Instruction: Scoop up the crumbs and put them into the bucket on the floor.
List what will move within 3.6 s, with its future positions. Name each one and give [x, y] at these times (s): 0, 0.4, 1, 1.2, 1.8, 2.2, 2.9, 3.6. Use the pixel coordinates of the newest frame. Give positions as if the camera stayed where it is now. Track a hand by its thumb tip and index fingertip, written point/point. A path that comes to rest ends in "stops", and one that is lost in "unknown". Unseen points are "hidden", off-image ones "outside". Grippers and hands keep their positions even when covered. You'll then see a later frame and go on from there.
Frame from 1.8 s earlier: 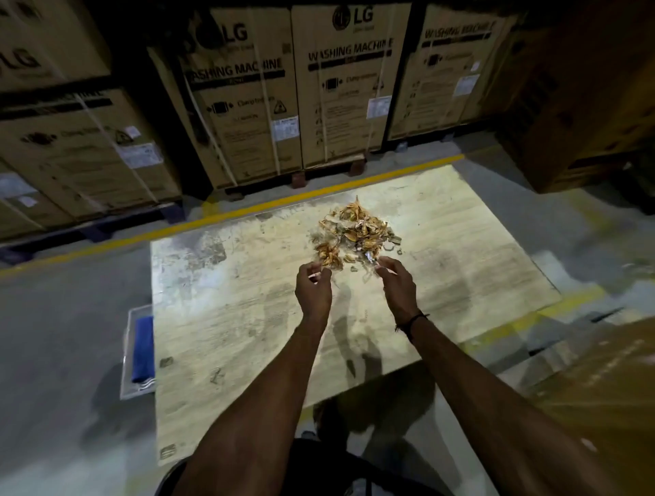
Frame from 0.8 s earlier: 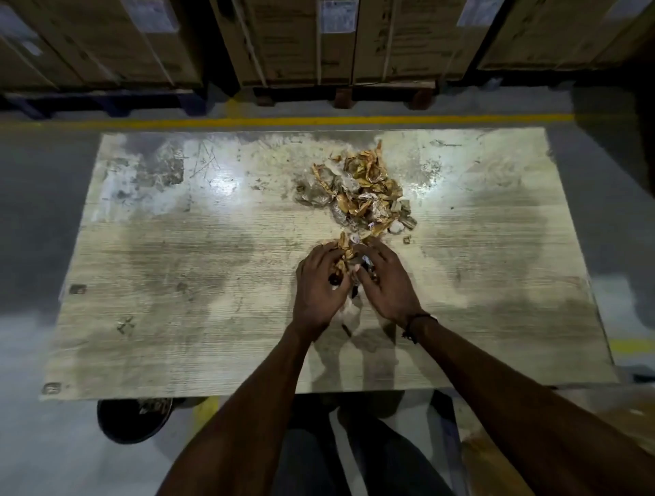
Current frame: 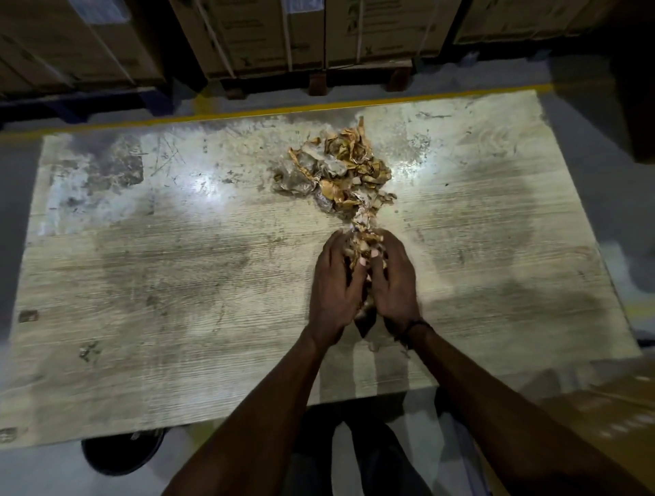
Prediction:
handful of dry leaves and paper scraps: [364, 251] [362, 264] [360, 272] [359, 279] [366, 273] [358, 263] [368, 280] [368, 293]
left hand: [360, 257]/[346, 234] [362, 246]/[348, 213] [362, 253]/[350, 223] [363, 255]/[351, 222] [364, 253]/[360, 246] [342, 252]/[349, 235] [355, 248]/[362, 256] [361, 266]/[365, 271]
right hand: [376, 250]/[381, 233] [372, 234]/[378, 211] [374, 241]/[373, 224] [374, 242]/[366, 239] [373, 265]/[385, 243] [376, 253]/[372, 238] [370, 254]/[368, 256] [364, 266]/[365, 268]

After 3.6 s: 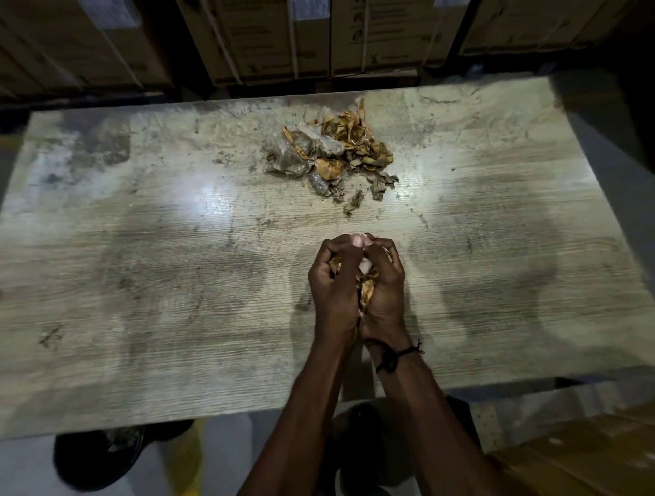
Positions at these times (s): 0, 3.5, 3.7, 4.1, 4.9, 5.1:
handful of dry leaves and paper scraps: [363, 274] [97, 442] [104, 435] stops
left hand: [356, 244]/[360, 250] [30, 475]/[70, 452] [36, 475]/[71, 453] [16, 471]/[52, 449] outside outside

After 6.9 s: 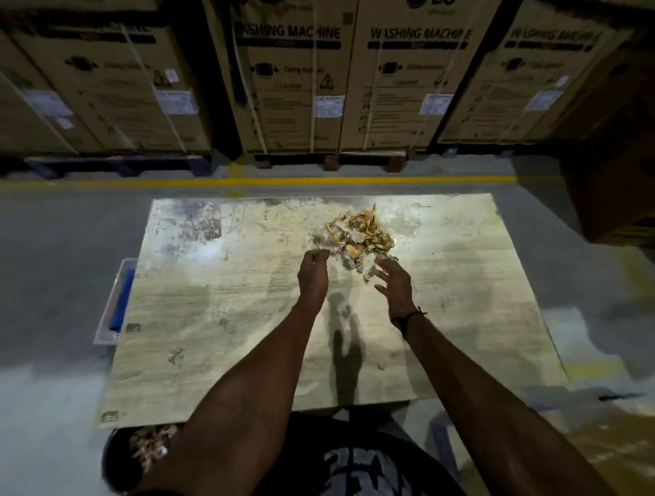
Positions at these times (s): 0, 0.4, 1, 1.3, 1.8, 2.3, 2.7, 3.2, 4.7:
handful of crumpled plastic scraps and leaves: [344, 245] [345, 241] [353, 275] [358, 273] [367, 292] [363, 306] [366, 312] [370, 333] [369, 323]
left hand: [327, 252]/[329, 256] [351, 249]/[333, 230] [354, 295]/[349, 274] [345, 271]/[337, 252] [367, 297]/[362, 279] [357, 287]/[347, 267] [364, 298]/[358, 287] [364, 309]/[365, 298] [355, 305]/[365, 312]
right hand: [378, 259]/[374, 259] [359, 243]/[356, 231] [373, 282]/[363, 269] [397, 263]/[398, 255] [383, 291]/[380, 277] [383, 285]/[383, 270] [376, 300]/[374, 285] [381, 314]/[376, 299] [373, 307]/[367, 310]

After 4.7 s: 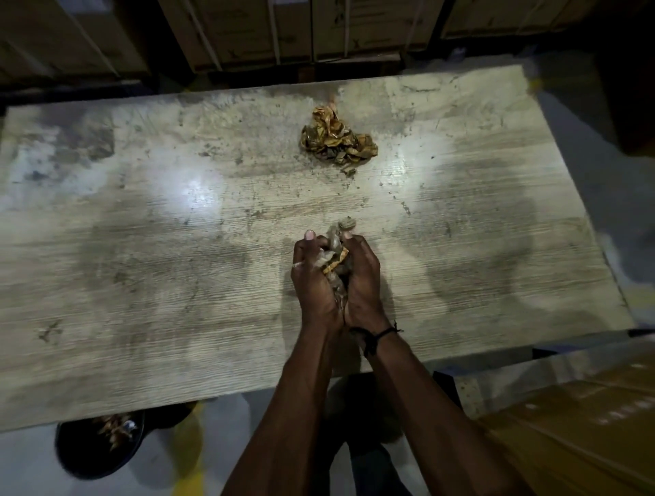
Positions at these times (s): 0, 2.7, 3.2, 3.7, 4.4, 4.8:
handful of crumpled plastic scraps and leaves: [336, 262] hidden [94, 436] [106, 423] stops

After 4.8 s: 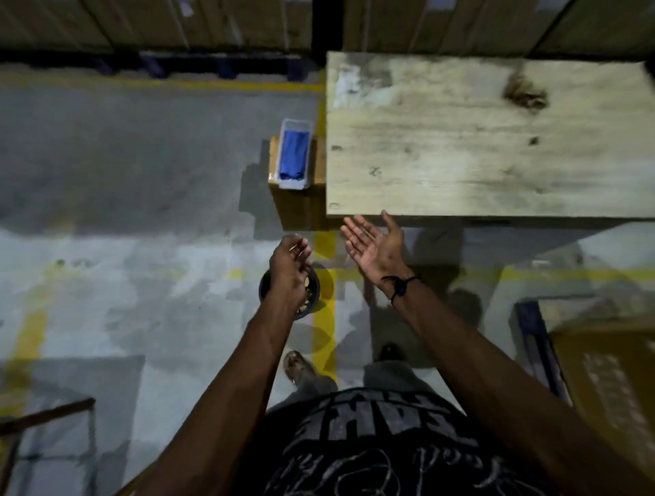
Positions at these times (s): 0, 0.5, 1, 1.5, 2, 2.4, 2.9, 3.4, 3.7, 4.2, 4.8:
handful of brown dry leaves: [525, 92] [525, 92] [525, 92] [525, 92] [525, 92] [518, 100] [524, 127] [533, 158] [534, 157] [534, 176] [536, 171]
left hand: [300, 239]/[305, 241] [477, 172]/[480, 174] [540, 140]/[545, 139] [534, 91]/[532, 90] [524, 70]/[512, 66] [528, 76]/[524, 72] [530, 113]/[528, 105] [544, 151]/[541, 140] [546, 137]/[540, 126] [538, 163]/[537, 154] [545, 157]/[536, 151]
right hand: [381, 213]/[352, 218] [559, 186]/[524, 186] [628, 158]/[604, 160] [621, 86]/[602, 97] [568, 76]/[560, 78] [536, 80]/[529, 75] [541, 112]/[531, 105] [553, 150]/[548, 137] [554, 149]/[549, 137] [562, 164]/[554, 155] [553, 167]/[545, 159]

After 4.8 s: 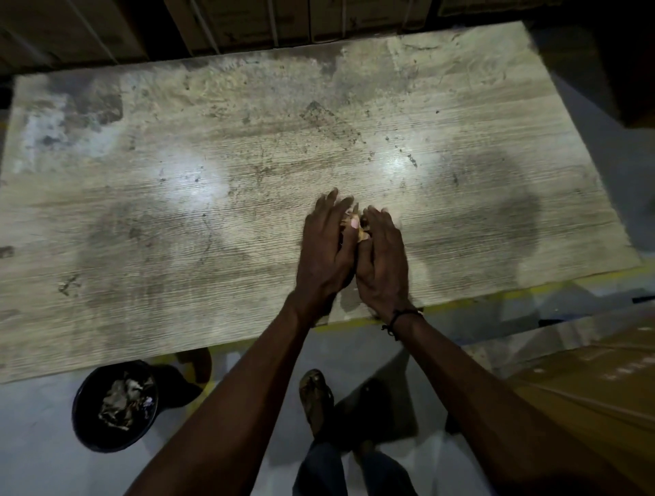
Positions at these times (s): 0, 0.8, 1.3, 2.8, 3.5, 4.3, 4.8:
handful of brown dry leaves: [359, 231] [366, 234] [375, 244] [162, 450] hidden outside [37, 435]
left hand: [351, 219]/[349, 202] [360, 235]/[356, 214] [371, 236]/[364, 216] [143, 302]/[46, 278] unknown
right hand: [368, 233]/[370, 211] [375, 229]/[366, 211] [383, 229]/[371, 212] [152, 260]/[104, 212] unknown

